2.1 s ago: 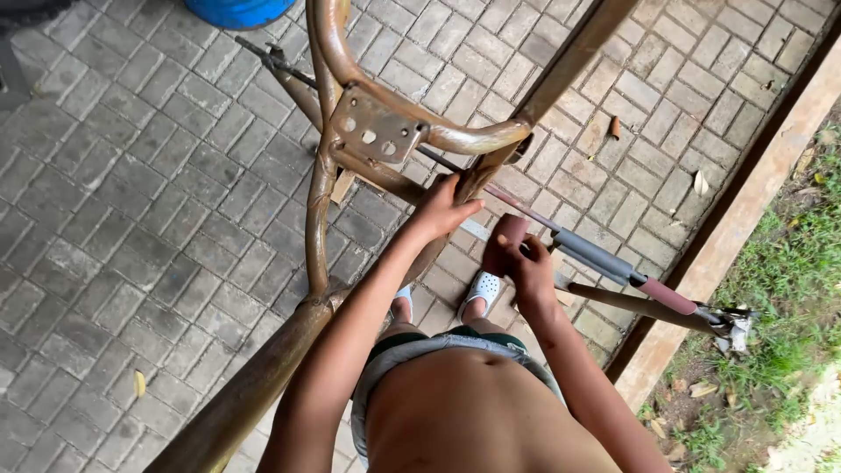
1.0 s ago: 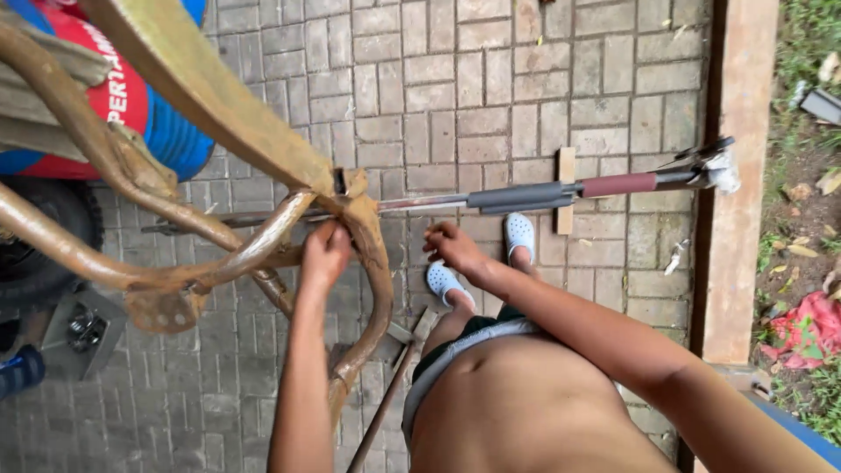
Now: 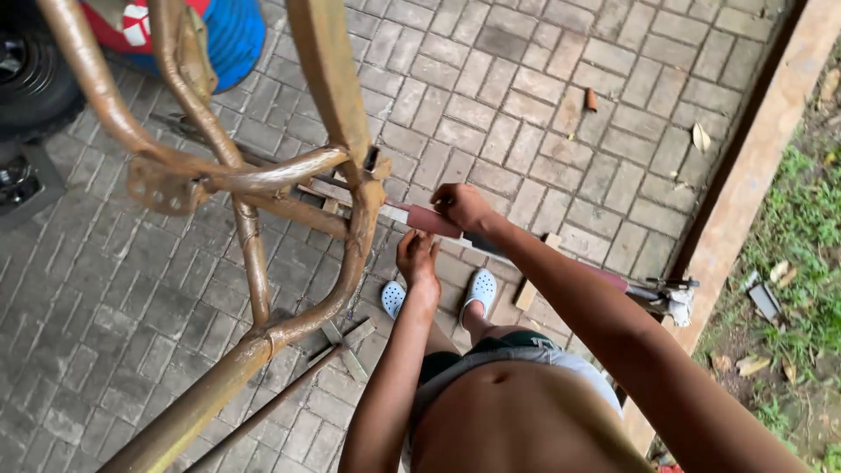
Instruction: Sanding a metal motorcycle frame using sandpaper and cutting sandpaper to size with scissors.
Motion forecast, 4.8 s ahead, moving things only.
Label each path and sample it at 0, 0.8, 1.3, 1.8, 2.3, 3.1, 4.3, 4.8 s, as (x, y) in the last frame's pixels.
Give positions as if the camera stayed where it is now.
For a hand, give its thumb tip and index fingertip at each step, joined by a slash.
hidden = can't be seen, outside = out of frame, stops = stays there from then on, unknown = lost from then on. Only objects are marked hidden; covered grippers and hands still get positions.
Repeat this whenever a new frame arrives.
larger maroon sandpaper sheet: (612, 279) (576, 268) (589, 271) (606, 303) (612, 271) (440, 320) (176, 438) outside
left hand: (424, 232)/(414, 230) (551, 277)/(570, 256) (556, 277)/(568, 254) (551, 278)/(563, 256) (567, 254)/(580, 247) (395, 321)/(424, 302) outside outside
right hand: (434, 206)/(431, 202) (589, 277)/(591, 264) (603, 283)/(605, 273) (615, 327)/(617, 313) (627, 275)/(624, 251) (472, 304)/(436, 315) outside/(146, 468) outside

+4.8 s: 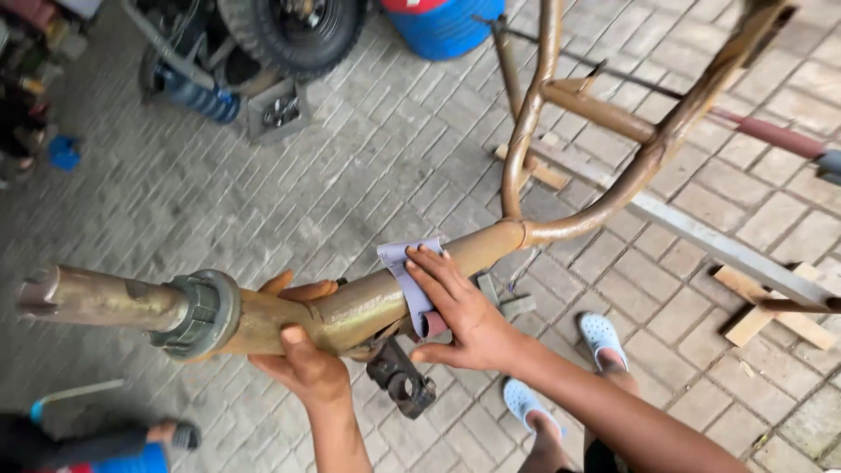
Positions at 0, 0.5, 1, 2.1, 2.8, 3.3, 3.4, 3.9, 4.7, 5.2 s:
larger maroon sandpaper sheet: (415, 284) (500, 397) (659, 442) outside outside outside outside outside outside outside
left hand: (290, 324)/(285, 278) outside/(402, 369) (639, 431)/(620, 389) outside outside outside outside outside outside outside
right hand: (413, 360)/(409, 265) (519, 411)/(514, 381) outside/(723, 463) outside outside outside outside outside outside outside

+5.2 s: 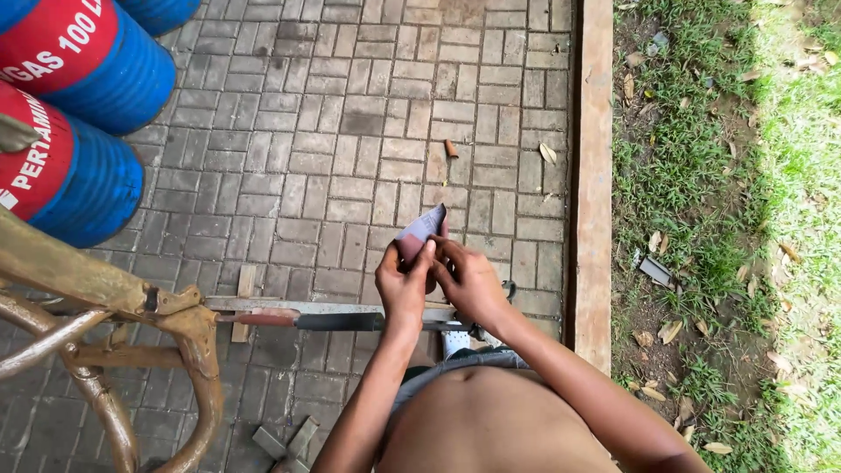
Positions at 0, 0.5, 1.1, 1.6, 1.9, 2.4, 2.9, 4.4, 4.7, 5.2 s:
larger maroon sandpaper sheet: (422, 234) (397, 261) (343, 247) (386, 257) (402, 260) (403, 278) (402, 291) (397, 306) (413, 337) (438, 338)
black-handled metal scissors: (506, 290) (493, 285) (439, 244) hidden hidden hidden (484, 260) hidden (469, 352) (474, 323)
left hand: (431, 243)/(418, 244) (409, 255)/(399, 263) (343, 221)/(345, 231) (388, 229)/(377, 227) (403, 241)/(398, 235) (365, 257)/(394, 245) (386, 284)/(395, 272) (381, 290)/(391, 287) (387, 299)/(393, 287) (422, 324)/(427, 321)
right hand: (428, 260)/(439, 268) (411, 272)/(423, 274) (352, 244)/(359, 242) (401, 256)/(399, 245) (410, 246)/(411, 265) (408, 301)/(402, 276) (416, 301)/(411, 277) (409, 314)/(420, 297) (402, 322)/(415, 325) (425, 346)/(431, 345)

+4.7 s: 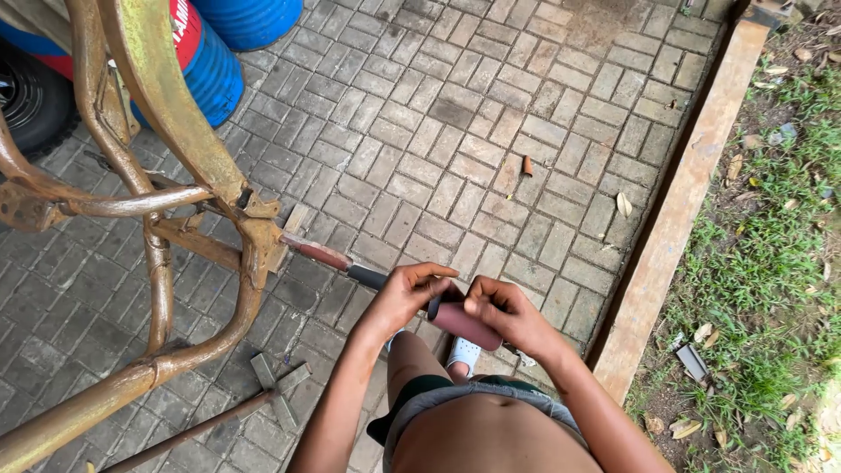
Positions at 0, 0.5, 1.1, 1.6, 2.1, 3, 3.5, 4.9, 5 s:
larger maroon sandpaper sheet: (464, 322) (493, 332) (486, 331) (486, 323) (496, 295) (491, 309) (495, 310) (508, 314) (504, 311)
black-handled metal scissors: (518, 356) (538, 330) (567, 293) (586, 302) (597, 300) hidden hidden hidden hidden
left hand: (450, 278)/(458, 269) (477, 314)/(484, 312) (495, 293)/(492, 306) (487, 304)/(485, 313) (464, 296)/(471, 283) (471, 283)/(480, 292) (482, 290)/(478, 293) (508, 296)/(508, 292) (512, 292)/(504, 290)
right hand: (464, 304)/(473, 312) (485, 333)/(489, 334) (483, 325)/(482, 321) (490, 315)/(501, 292) (491, 311)/(513, 286) (506, 315)/(529, 302) (503, 302)/(518, 305) (509, 305)/(525, 302) (508, 300)/(517, 304)

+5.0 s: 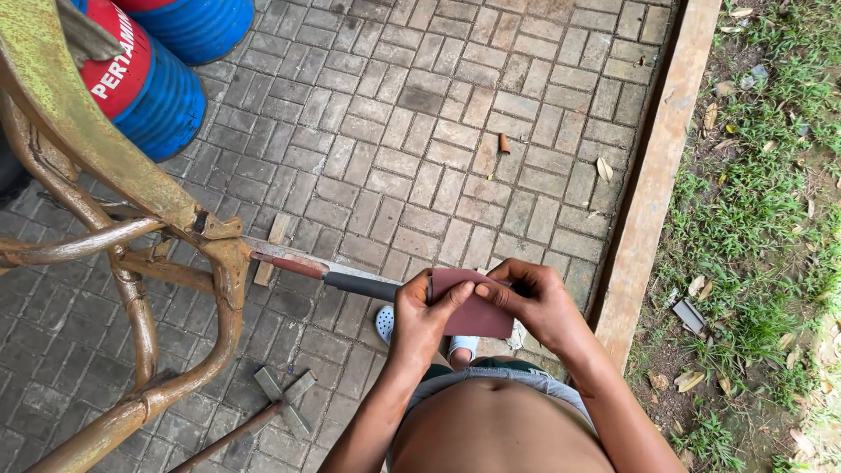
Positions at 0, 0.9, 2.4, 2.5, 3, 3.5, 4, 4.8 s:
larger maroon sandpaper sheet: (473, 302) (463, 287) (435, 287) (435, 294) (477, 302) (468, 316) stops
black-handled metal scissors: hidden hidden (510, 246) (510, 256) (564, 242) (552, 273) (542, 285) (528, 303)
left hand: (477, 282)/(470, 281) (465, 274)/(451, 276) (434, 253)/(429, 262) (428, 249)/(423, 266) (462, 293)/(476, 283) (436, 275)/(455, 295) (451, 304)/(455, 294) (445, 297)/(458, 318)
right hand: (476, 290)/(487, 292) (485, 274)/(486, 255) (465, 299)/(468, 293) (467, 297)/(465, 301) (512, 277)/(523, 274) (483, 297)/(493, 292) (490, 313)/(502, 316) (494, 319)/(502, 309)

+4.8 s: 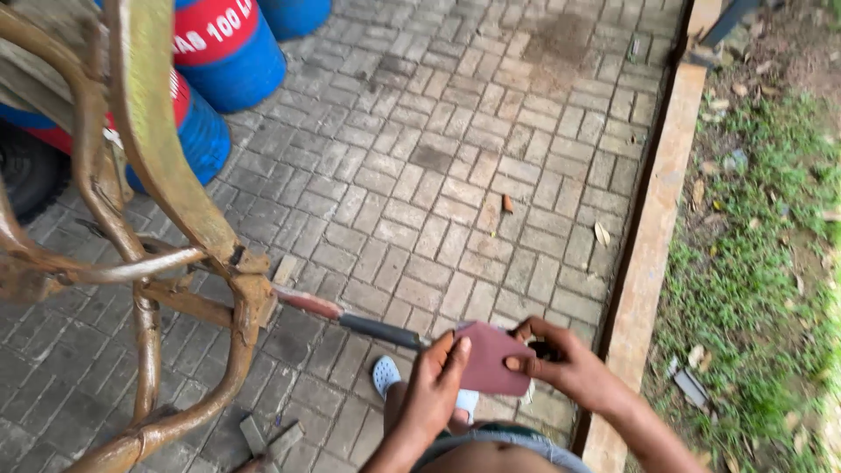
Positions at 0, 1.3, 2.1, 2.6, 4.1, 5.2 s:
larger maroon sandpaper sheet: (491, 359) (483, 339) (481, 373) (486, 375) (494, 353) (489, 352)
black-handled metal scissors: (543, 349) (517, 388) (531, 417) (535, 416) (533, 395) (526, 388)
left hand: (467, 339)/(477, 360) (455, 327)/(450, 336) (464, 367)/(474, 328) (467, 359)/(463, 307) (484, 329)/(489, 335) (482, 328)/(485, 334)
right hand: (511, 363)/(517, 355) (505, 330)/(493, 331) (497, 362)/(487, 342) (494, 359)/(491, 362) (510, 330)/(506, 340) (504, 343)/(503, 346)

